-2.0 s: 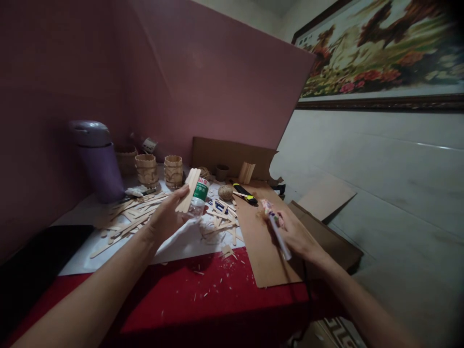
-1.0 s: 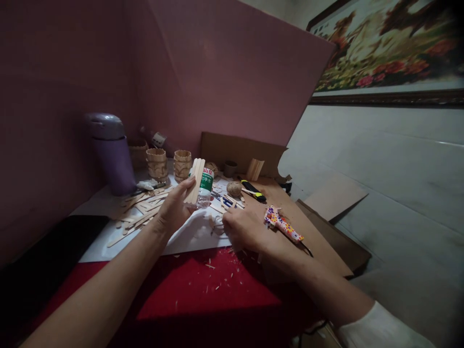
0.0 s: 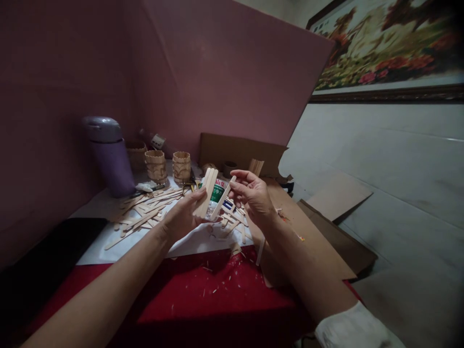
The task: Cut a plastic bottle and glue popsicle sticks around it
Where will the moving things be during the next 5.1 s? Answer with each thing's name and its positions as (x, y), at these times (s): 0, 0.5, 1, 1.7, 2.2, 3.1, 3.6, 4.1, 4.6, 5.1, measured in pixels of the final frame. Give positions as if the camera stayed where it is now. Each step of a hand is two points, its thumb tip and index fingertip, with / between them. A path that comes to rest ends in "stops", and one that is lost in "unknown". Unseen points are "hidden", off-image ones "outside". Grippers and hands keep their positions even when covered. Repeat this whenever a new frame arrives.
cut plastic bottle with green label and glued sticks: (212, 196) (218, 203) (218, 204) (217, 206) (217, 208) (205, 195) (203, 194) (209, 195) (203, 193) (200, 192)
wooden popsicle stick: (224, 196) (220, 202) (220, 203) (222, 205) (222, 207) (208, 193) (207, 192) (213, 194) (205, 190) (202, 190)
left hand: (208, 189)/(220, 191) (214, 195)/(222, 196) (215, 195)/(223, 198) (225, 205)/(224, 197) (226, 208)/(222, 197) (212, 191)/(209, 187) (211, 191)/(207, 184) (216, 195)/(215, 185) (209, 189)/(207, 187) (209, 190)/(205, 187)
right hand: (230, 182)/(233, 175) (226, 179)/(228, 177) (226, 181)/(228, 179) (225, 183)/(226, 183) (224, 183)/(225, 184) (218, 213)/(209, 204) (212, 212)/(209, 206) (223, 205)/(211, 195) (215, 213)/(206, 205) (211, 212)/(203, 207)

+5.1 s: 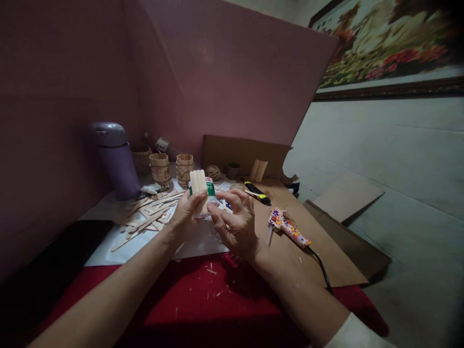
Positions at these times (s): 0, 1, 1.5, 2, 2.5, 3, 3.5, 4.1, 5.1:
cut plastic bottle with green label and glued sticks: (202, 194) (197, 201) stops
left hand: (211, 191)/(207, 189) (209, 203)/(191, 178) (206, 208)/(196, 186) (205, 208)/(199, 186) (205, 208)/(199, 187) (206, 208)/(198, 187) (206, 207)/(198, 187) (206, 208)/(198, 186) (207, 207)/(194, 181)
right hand: (214, 214)/(205, 209) (234, 197)/(226, 197) (209, 192)/(200, 187) (206, 193)/(197, 188) (207, 193)/(198, 190) (211, 196)/(196, 185) (211, 196)/(197, 190) (219, 196)/(207, 188) (221, 194)/(213, 191)

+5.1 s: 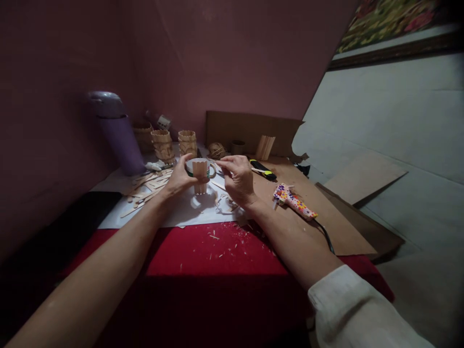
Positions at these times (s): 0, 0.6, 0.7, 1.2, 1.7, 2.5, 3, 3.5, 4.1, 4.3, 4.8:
left hand: (209, 180)/(195, 156) (209, 183)/(198, 167) (208, 183)/(199, 166) (210, 183)/(200, 166) (209, 183)/(200, 166) (208, 171)/(209, 165) (214, 176)/(214, 170) (208, 163)/(211, 167) (209, 164)/(209, 164) (208, 164)/(208, 164) (198, 157)/(203, 161)
right hand: (223, 166)/(214, 164) (235, 156)/(229, 156) (234, 157)/(228, 157) (233, 158)/(227, 158) (226, 163)/(216, 159) (213, 169)/(210, 155) (221, 161)/(212, 150) (216, 164)/(212, 166) (199, 183)/(203, 159) (198, 184)/(203, 159) (212, 169)/(215, 172)

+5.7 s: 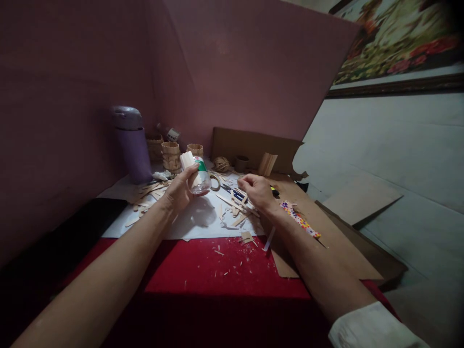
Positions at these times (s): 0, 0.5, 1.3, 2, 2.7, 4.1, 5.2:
cut plastic bottle with green label and glued sticks: (196, 175) (206, 179) (210, 183) (212, 182) (227, 193) (229, 203) (230, 206)
floral hot glue gun: (299, 218) (299, 218) (299, 218) (294, 211) (294, 207) (257, 213) (260, 211)
left hand: (201, 166)/(203, 166) (211, 175)/(212, 173) (216, 175)/(216, 179) (216, 174)/(218, 179) (229, 181)/(235, 190) (238, 190)/(241, 203) (238, 191)/(242, 205)
right hand: (239, 179)/(239, 186) (240, 201)/(240, 204) (244, 183)/(245, 185) (293, 213)/(288, 212) (292, 223)/(296, 236) (255, 227)/(272, 246) (257, 225)/(269, 241)

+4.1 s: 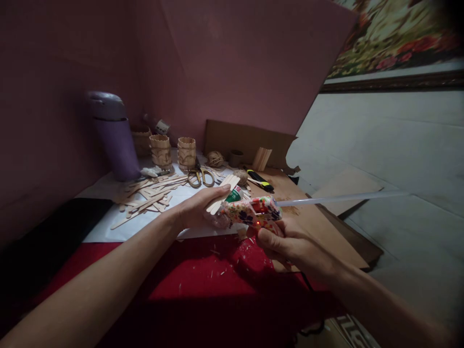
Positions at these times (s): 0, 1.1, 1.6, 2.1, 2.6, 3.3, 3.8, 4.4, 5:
floral hot glue gun: (256, 213) (259, 210) (260, 209) (263, 207) (266, 205) (270, 203) (272, 202) (275, 201) (277, 200)
right hand: (254, 228)/(270, 245) (256, 225)/(267, 240) (258, 222)/(261, 236) (260, 220)/(267, 236) (262, 217)/(268, 237) (265, 214)/(274, 236) (265, 212)/(274, 232) (268, 209)/(277, 229) (271, 208)/(277, 229)

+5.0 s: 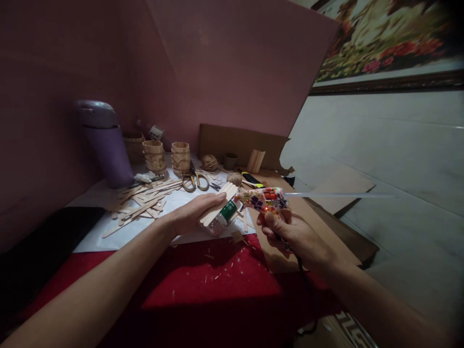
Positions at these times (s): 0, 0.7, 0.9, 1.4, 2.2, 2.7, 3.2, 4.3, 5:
cut plastic bottle with green label and glued sticks: (221, 210) (221, 209) (221, 208) (210, 189) (205, 183) (207, 185) (213, 191) (218, 198) (220, 199)
floral hot glue gun: (267, 203) (269, 203) (295, 192) (282, 207) (288, 213) stops
wooden popsicle stick: hidden hidden hidden hidden hidden (279, 150) (229, 186) (223, 198) (225, 200)
left hand: (230, 194)/(230, 209) (229, 194)/(231, 208) (228, 193)/(230, 208) (211, 175)/(217, 186) (204, 172)/(211, 179) (208, 173)/(211, 179) (212, 178)/(226, 186) (220, 184)/(229, 190) (229, 193)/(231, 192)
right hand: (262, 211)/(269, 231) (258, 214)/(278, 232) (285, 202)/(275, 214) (283, 209)/(281, 206) (229, 205)/(225, 204) (277, 145)/(278, 142) (232, 174)/(240, 163) (229, 177)/(232, 175) (230, 178)/(233, 176)

